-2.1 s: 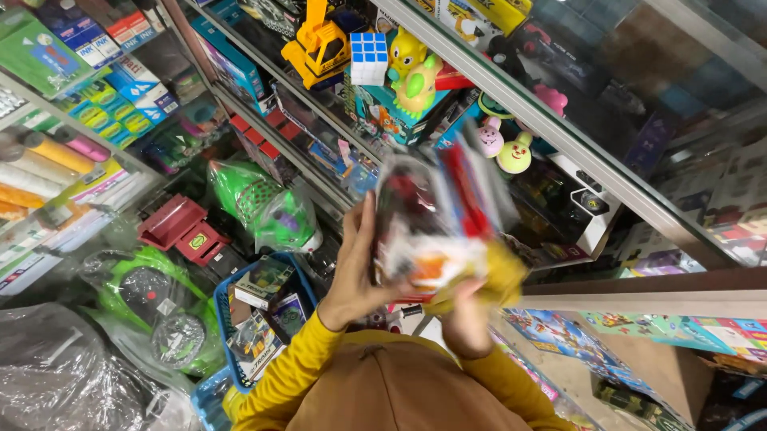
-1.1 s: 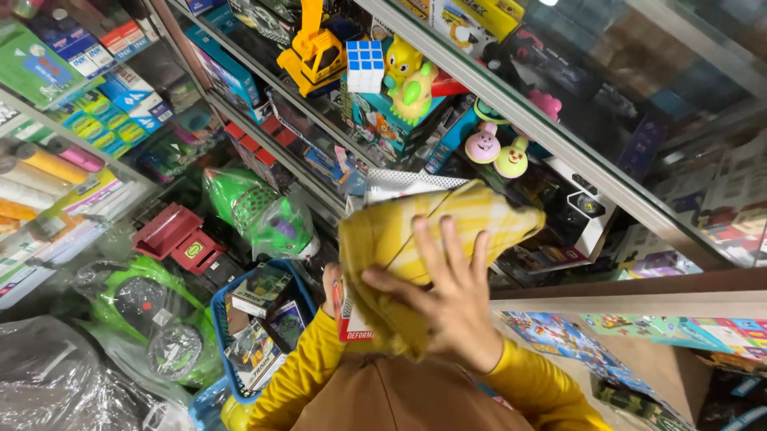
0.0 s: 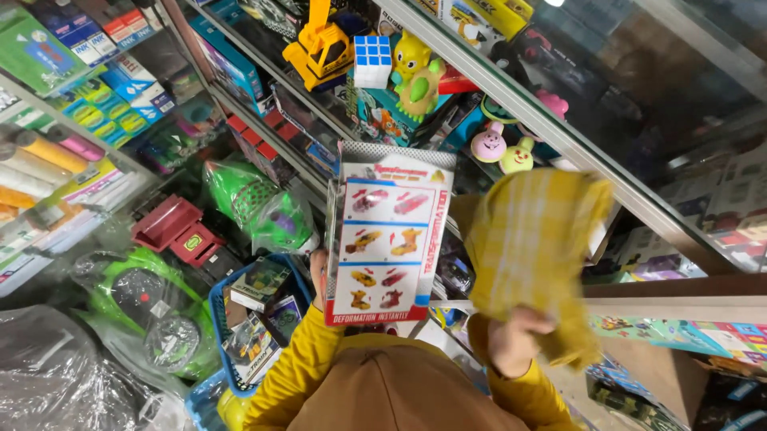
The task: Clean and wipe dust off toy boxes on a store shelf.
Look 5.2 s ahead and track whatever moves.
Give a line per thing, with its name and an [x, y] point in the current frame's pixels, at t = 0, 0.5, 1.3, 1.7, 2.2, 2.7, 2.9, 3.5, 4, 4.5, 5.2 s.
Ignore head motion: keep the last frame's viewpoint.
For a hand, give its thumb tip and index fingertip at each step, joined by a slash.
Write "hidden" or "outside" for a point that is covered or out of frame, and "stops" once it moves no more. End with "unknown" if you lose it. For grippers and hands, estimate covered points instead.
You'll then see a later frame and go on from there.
red and white robot toy box: [389, 236] [410, 230] [396, 253] [410, 224] [416, 222] [409, 235] [404, 249] [395, 197] [411, 220] [404, 223] [402, 256]
yellow plaid cloth: [533, 251] [389, 276] [464, 210] [418, 249] [400, 256] [413, 243] [449, 198] [404, 273] [386, 306] [411, 267] [457, 196]
left hand: [334, 251]/[371, 239] [342, 251]/[379, 233] [351, 254]/[392, 237] [334, 246]/[360, 220] [379, 274]/[384, 242] [359, 247]/[386, 219] [350, 261]/[386, 243] [333, 231]/[367, 221] [330, 229]/[388, 224] [337, 239]/[374, 225] [355, 251]/[390, 243]
right hand: [488, 299]/[497, 271] [387, 307]/[356, 286] [417, 263]/[421, 214] [389, 306]/[372, 265] [372, 308]/[350, 269] [385, 281]/[366, 240] [405, 267]/[404, 213] [394, 307]/[374, 285] [399, 326]/[355, 318] [384, 310]/[355, 282] [406, 262]/[392, 204]

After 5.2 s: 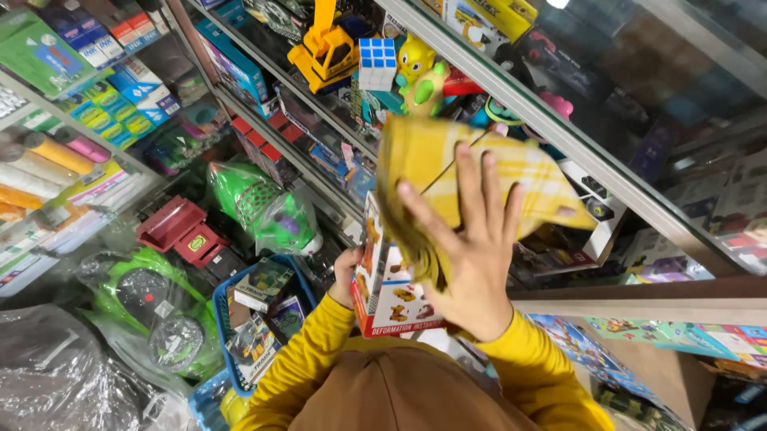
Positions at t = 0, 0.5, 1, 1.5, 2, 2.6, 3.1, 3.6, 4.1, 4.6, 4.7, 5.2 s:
red and white robot toy box: [405, 251] [384, 191] [383, 210] [414, 249] [414, 221] [402, 245] [402, 239] [406, 213] [402, 239] [404, 228] [430, 223] [403, 207]
yellow plaid cloth: [461, 189] [411, 263] [420, 290] [463, 244] [444, 233] [437, 221] [434, 237] [431, 256] [450, 214] [448, 262] [486, 248] [484, 225]
left hand: [357, 246]/[393, 239] [323, 221]/[365, 205] [322, 211]/[364, 192] [342, 236]/[389, 226] [343, 225]/[389, 225] [356, 238]/[389, 230] [346, 241]/[386, 232] [335, 227]/[377, 221] [350, 238]/[387, 223] [361, 232]/[385, 204] [372, 241]/[364, 184] [371, 240]/[349, 183]
right hand: [409, 255]/[395, 197] [395, 312]/[368, 284] [423, 312]/[405, 301] [433, 289]/[437, 253] [411, 288]/[386, 237] [406, 269]/[391, 225] [405, 307]/[398, 270] [429, 293]/[429, 271] [420, 261]/[415, 223] [416, 286]/[445, 234] [440, 283]/[471, 231] [471, 254]/[459, 252]

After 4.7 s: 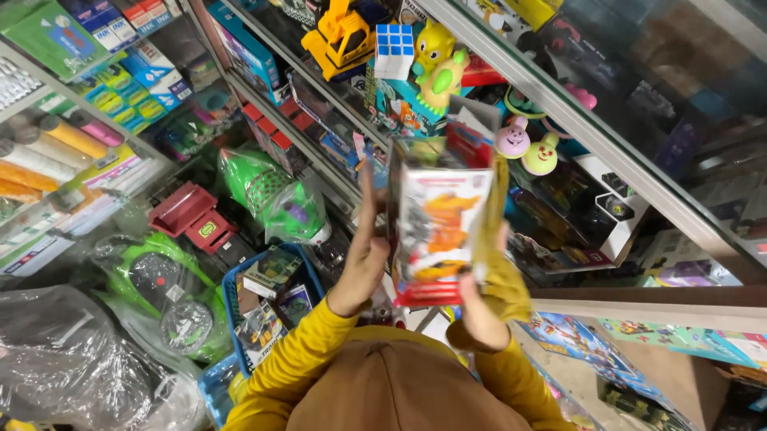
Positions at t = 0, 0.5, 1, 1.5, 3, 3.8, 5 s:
red and white robot toy box: [441, 218] [414, 201] [440, 212] [440, 216] [444, 222] [421, 191] [445, 220]
yellow plaid cloth: [497, 245] [495, 221] [473, 237] [462, 217] [510, 222] [452, 261] [508, 229]
left hand: [382, 235]/[375, 177] [381, 234]/[360, 175] [401, 265]/[393, 198] [407, 265]/[397, 209] [414, 278]/[389, 193] [380, 249]/[356, 174] [411, 287]/[389, 205]
right hand: [450, 280]/[483, 228] [481, 251]/[469, 248] [443, 267]/[426, 229] [425, 256]/[415, 211] [450, 270]/[440, 240] [431, 291]/[401, 274] [444, 279]/[427, 250]

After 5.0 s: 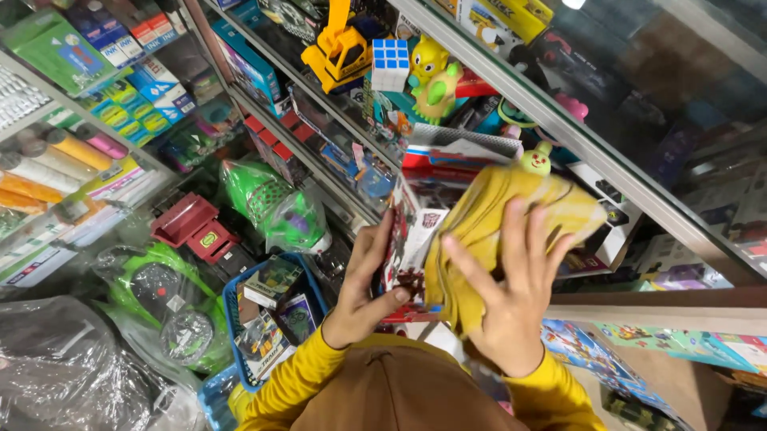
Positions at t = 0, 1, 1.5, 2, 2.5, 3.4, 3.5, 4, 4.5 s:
red and white robot toy box: [441, 227] [405, 190] [423, 211] [437, 225] [423, 207] [421, 217] [427, 220] [418, 215] [402, 194]
yellow plaid cloth: [503, 236] [439, 275] [500, 236] [479, 253] [473, 312] [490, 246] [503, 221] [465, 237] [449, 273]
left hand: [408, 294]/[386, 212] [362, 247]/[336, 182] [387, 273]/[361, 197] [389, 285]/[381, 221] [368, 261]/[357, 190] [381, 277]/[368, 202] [386, 279]/[368, 203] [389, 270]/[364, 198] [362, 258]/[338, 184]
right hand: [441, 286]/[423, 257] [413, 316]/[396, 283] [437, 292]/[419, 262] [416, 297]/[386, 269] [467, 318]/[478, 265] [460, 280]/[448, 246] [453, 268]/[451, 223] [418, 292]/[402, 252] [432, 296]/[409, 274]

